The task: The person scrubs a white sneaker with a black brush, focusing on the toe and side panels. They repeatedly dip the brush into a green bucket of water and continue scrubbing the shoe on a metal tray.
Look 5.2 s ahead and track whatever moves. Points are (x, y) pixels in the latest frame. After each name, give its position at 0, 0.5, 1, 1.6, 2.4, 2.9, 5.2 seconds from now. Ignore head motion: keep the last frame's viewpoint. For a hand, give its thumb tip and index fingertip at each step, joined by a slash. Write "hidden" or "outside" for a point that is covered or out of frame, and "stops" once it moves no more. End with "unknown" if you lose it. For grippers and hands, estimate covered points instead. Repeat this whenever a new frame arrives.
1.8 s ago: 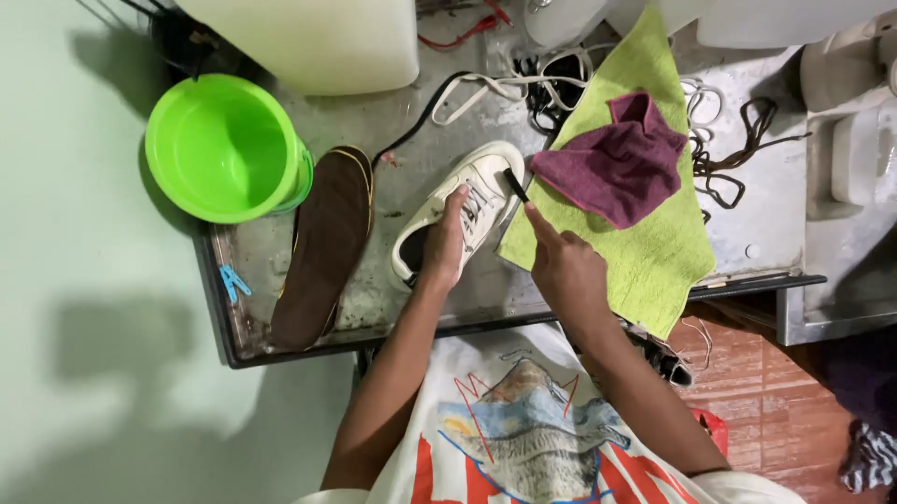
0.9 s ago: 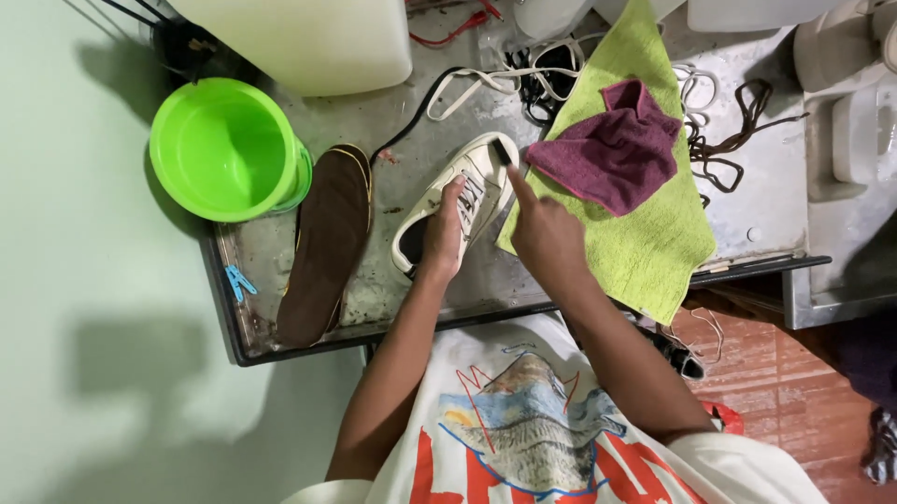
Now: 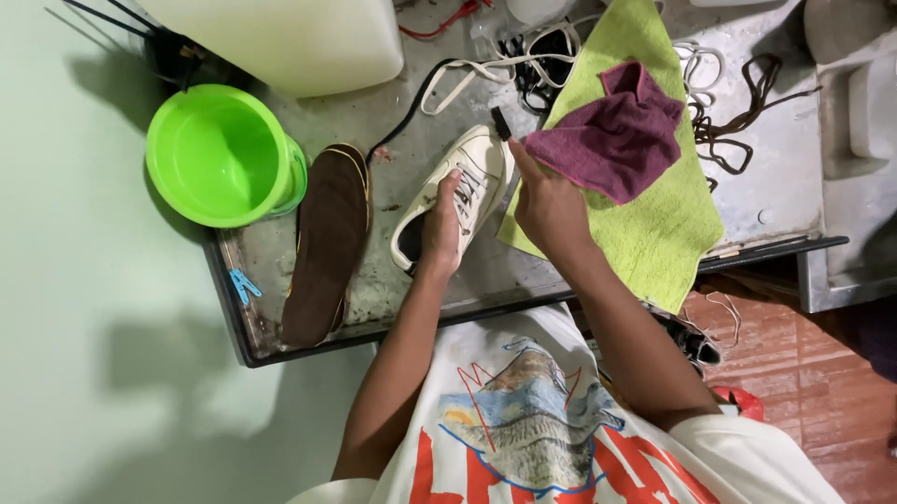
white sneaker: (454, 196) (456, 198) (457, 196) (456, 196) (456, 196) (458, 194) (454, 221)
black brush: (509, 136) (513, 170) (511, 210) (512, 169) (511, 180) (497, 155) hidden
left hand: (458, 157)/(457, 182) (461, 156)/(459, 181) (451, 167)/(451, 183) (455, 167)/(455, 178) (454, 166)/(452, 178) (460, 161)/(453, 179) (442, 171)/(453, 193)
right hand: (535, 183)/(513, 145) (537, 217)/(522, 178) (531, 264)/(517, 219) (529, 222)/(516, 175) (532, 236)/(514, 185) (520, 210)/(498, 159) unknown

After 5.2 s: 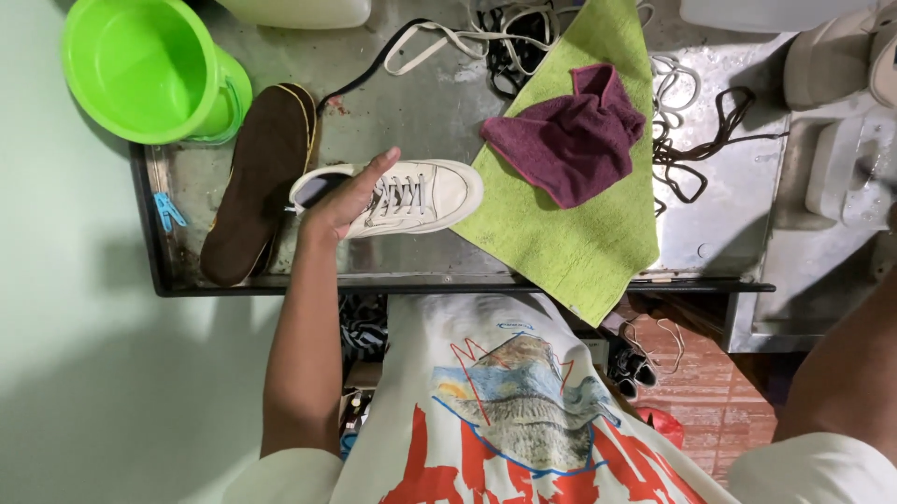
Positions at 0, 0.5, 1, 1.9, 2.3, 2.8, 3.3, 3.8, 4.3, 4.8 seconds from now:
white sneaker: (391, 197) (369, 199) (379, 202) (377, 197) (378, 191) (375, 194) (375, 200) (364, 188) stops
black brush: hidden (881, 171) (696, 218) (435, 211) (433, 204) (431, 182) (406, 159) (421, 162) (432, 185) (416, 153)
left hand: (383, 142)/(399, 169) (373, 160)/(389, 187) (373, 153)/(381, 150) (364, 129)/(373, 161) (367, 133)/(378, 163) (379, 137)/(385, 170) (389, 137)/(387, 171) (380, 130)/(382, 175) (380, 141)/(384, 185) (378, 139)/(386, 180)

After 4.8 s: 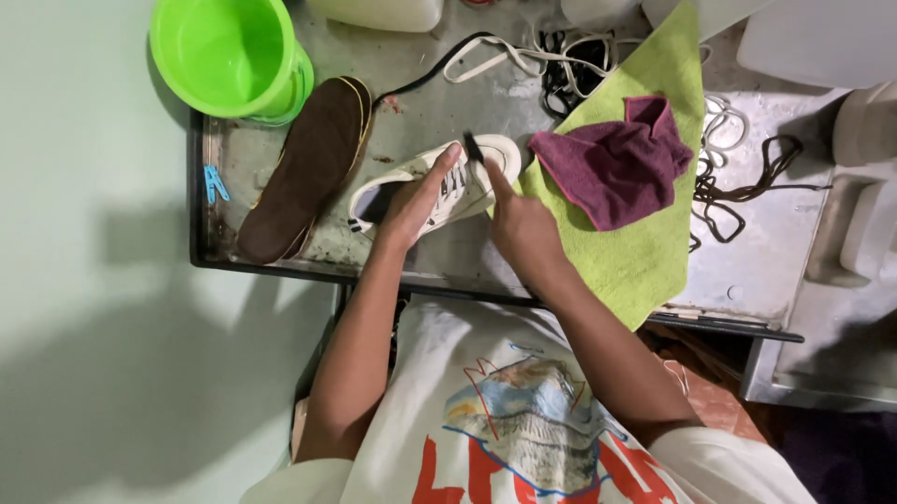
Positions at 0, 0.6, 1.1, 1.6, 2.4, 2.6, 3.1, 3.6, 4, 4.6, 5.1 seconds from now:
black brush: (482, 158) (487, 175) (510, 187) (515, 148) (510, 165) (499, 167) (501, 166) (506, 177) (506, 171) (528, 177) (525, 215)
left hand: (467, 137)/(452, 181) (466, 134)/(447, 182) (462, 136)/(448, 182) (474, 143)/(451, 184) (472, 138)/(449, 183) (475, 137)/(450, 183) (480, 138)/(453, 182) (472, 143)/(447, 189) (473, 137)/(448, 184) (474, 125)/(453, 170) (489, 161)/(458, 191)
right hand: (503, 210)/(487, 169) (511, 231)/(493, 179) (510, 242)/(513, 186) (541, 207)/(524, 157) (531, 225)/(515, 171) (517, 232)/(502, 180) (501, 223)/(503, 174) (504, 234)/(508, 181) (508, 231)/(511, 174) (549, 215)/(543, 190) (547, 219)/(549, 213)

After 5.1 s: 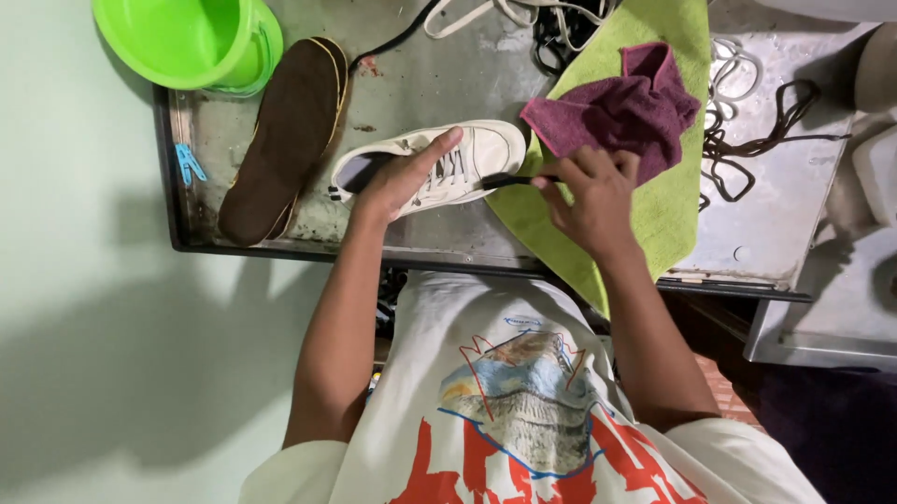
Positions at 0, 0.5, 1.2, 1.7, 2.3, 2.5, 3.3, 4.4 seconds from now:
black brush: (520, 179) (495, 190) (502, 186) (505, 163) (512, 170) (517, 167) (494, 160) (479, 141)
left hand: (475, 120)/(446, 155) (479, 123)/(445, 162) (477, 121)/(442, 161) (463, 141)/(454, 147) (462, 139)/(457, 148) (461, 140)/(460, 149) (463, 139)/(455, 147) (486, 130)/(447, 161)
right hand: (543, 182)/(545, 175) (517, 184)/(520, 180) (530, 171)/(531, 168) (527, 138)/(523, 144) (536, 146)/(536, 153) (544, 137)/(541, 145) (504, 135)/(507, 139) (489, 143)/(488, 141)

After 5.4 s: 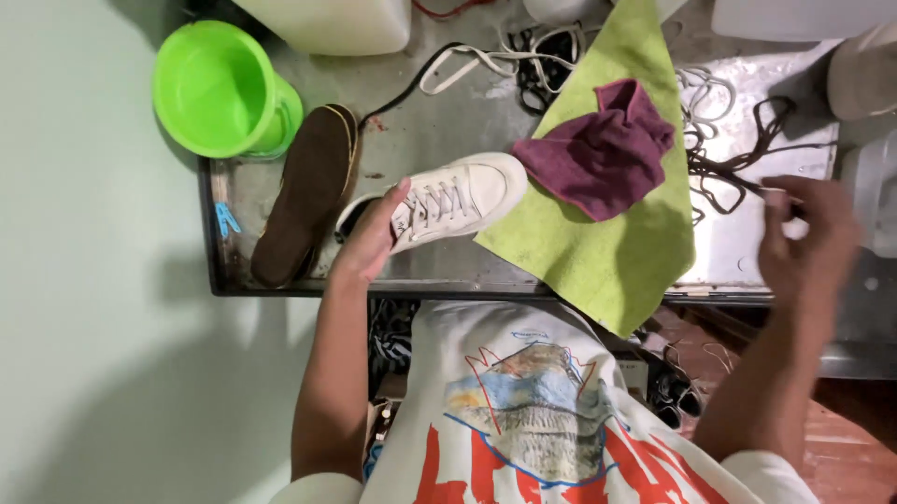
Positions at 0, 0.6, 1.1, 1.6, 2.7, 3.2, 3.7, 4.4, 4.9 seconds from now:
black brush: (743, 183) outside outside outside (466, 234) (455, 204) (457, 217) (455, 211) (458, 236)
left hand: (409, 181)/(440, 188) (430, 178)/(428, 185) (431, 181)/(407, 190) (428, 181)/(411, 191) (428, 188)/(435, 226) (426, 199)/(429, 246) (426, 187)/(432, 238) stops
right hand: (781, 191)/(770, 182) outside outside outside (483, 281)/(472, 241) (470, 249)/(458, 212) (480, 265)/(460, 224) (475, 261)/(457, 218) (473, 287)/(454, 256)

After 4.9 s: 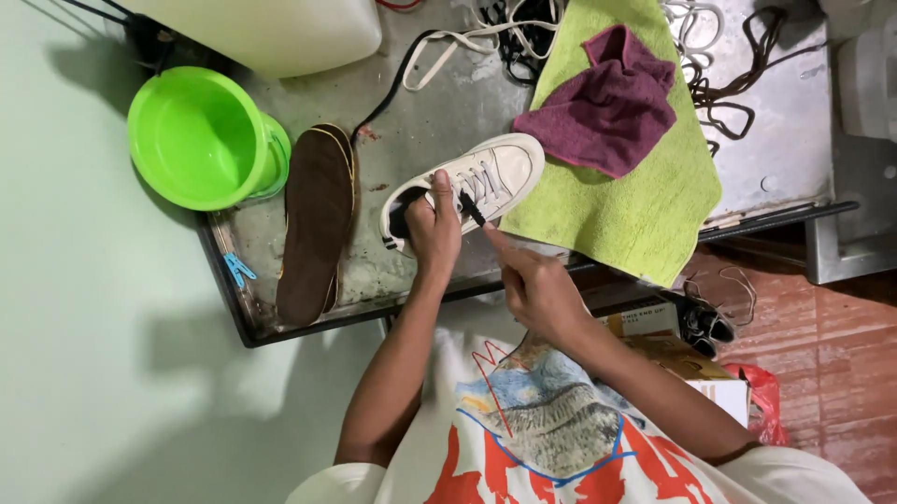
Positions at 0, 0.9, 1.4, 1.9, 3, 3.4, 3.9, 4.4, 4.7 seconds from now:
black brush: (481, 220) (469, 176) (475, 181) (496, 205) (503, 151) (510, 141) (519, 145) (560, 192) (859, 159)
left hand: (440, 179)/(456, 224) (422, 176)/(451, 203) (420, 173)/(450, 197) (425, 170)/(445, 213) (420, 171)/(446, 199) (419, 170)/(438, 203) (419, 173)/(439, 191) (422, 180)/(442, 196) (423, 169)/(425, 191)
right hand: (509, 267)/(482, 241) (499, 217)/(472, 182) (501, 232)/(478, 184) (529, 244)/(504, 213) (526, 193)/(506, 157) (539, 185)/(516, 150) (557, 192)/(523, 163) (584, 222)/(556, 207) (822, 177)/(829, 166)

